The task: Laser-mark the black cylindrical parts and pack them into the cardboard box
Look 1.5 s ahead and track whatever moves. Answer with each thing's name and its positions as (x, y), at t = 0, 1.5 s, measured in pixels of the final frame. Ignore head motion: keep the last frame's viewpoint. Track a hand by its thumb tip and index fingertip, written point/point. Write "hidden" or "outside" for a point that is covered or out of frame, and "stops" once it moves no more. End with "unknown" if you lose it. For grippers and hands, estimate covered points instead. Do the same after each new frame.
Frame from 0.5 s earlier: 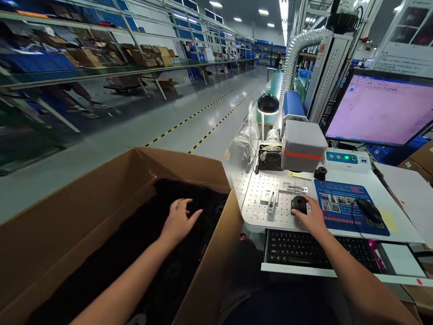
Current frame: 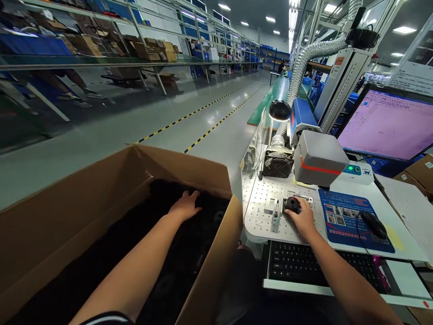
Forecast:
right hand: (288, 209)/(294, 198) (317, 282)/(311, 262)

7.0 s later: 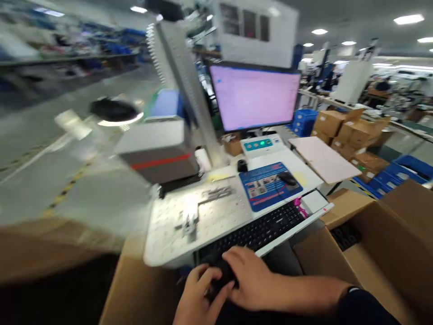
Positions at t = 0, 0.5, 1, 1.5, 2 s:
black cylindrical part: (224, 272) (218, 262) (213, 211) (208, 208) (209, 209)
black cylindrical part: (208, 282) (162, 307) outside outside outside
left hand: (228, 285)/(222, 282) (175, 319)/(159, 310) outside outside outside
right hand: (225, 297)/(221, 260) (214, 275)/(212, 252) (208, 220)/(213, 205) (203, 217)/(209, 200) (210, 216)/(219, 194)

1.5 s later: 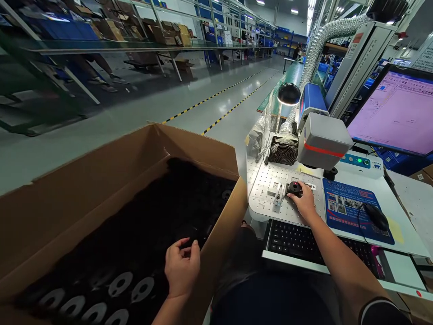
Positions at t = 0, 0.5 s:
right hand: (289, 193)/(296, 182) (294, 195)/(305, 183)

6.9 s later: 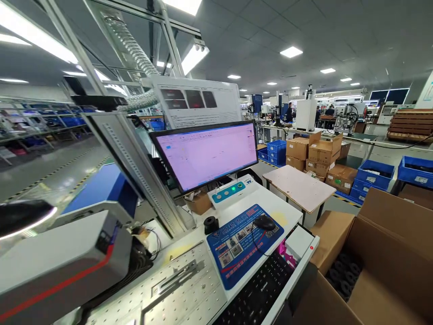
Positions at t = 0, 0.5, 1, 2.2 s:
black cylindrical part: hidden hidden outside (163, 315)

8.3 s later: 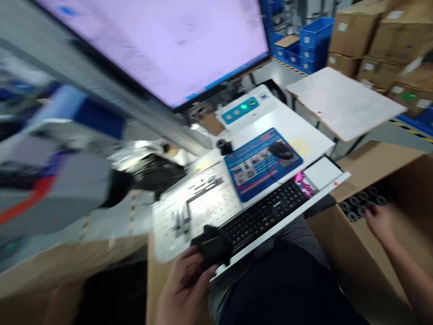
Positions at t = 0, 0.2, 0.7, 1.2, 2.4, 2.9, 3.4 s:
black cylindrical part: (218, 249) (213, 255) (160, 316) (182, 219) (187, 210) stops
black cylindrical part: (205, 240) (193, 251) (143, 308) outside outside outside outside
left hand: (211, 270)/(201, 266) (206, 273)/(200, 269) (169, 322)/(171, 314) outside outside outside outside
right hand: (362, 202)/(363, 210) (346, 204)/(348, 201) (190, 306)/(154, 301) (188, 225)/(189, 208) (195, 215)/(200, 199) (238, 250)/(221, 245) (246, 255)/(233, 251)

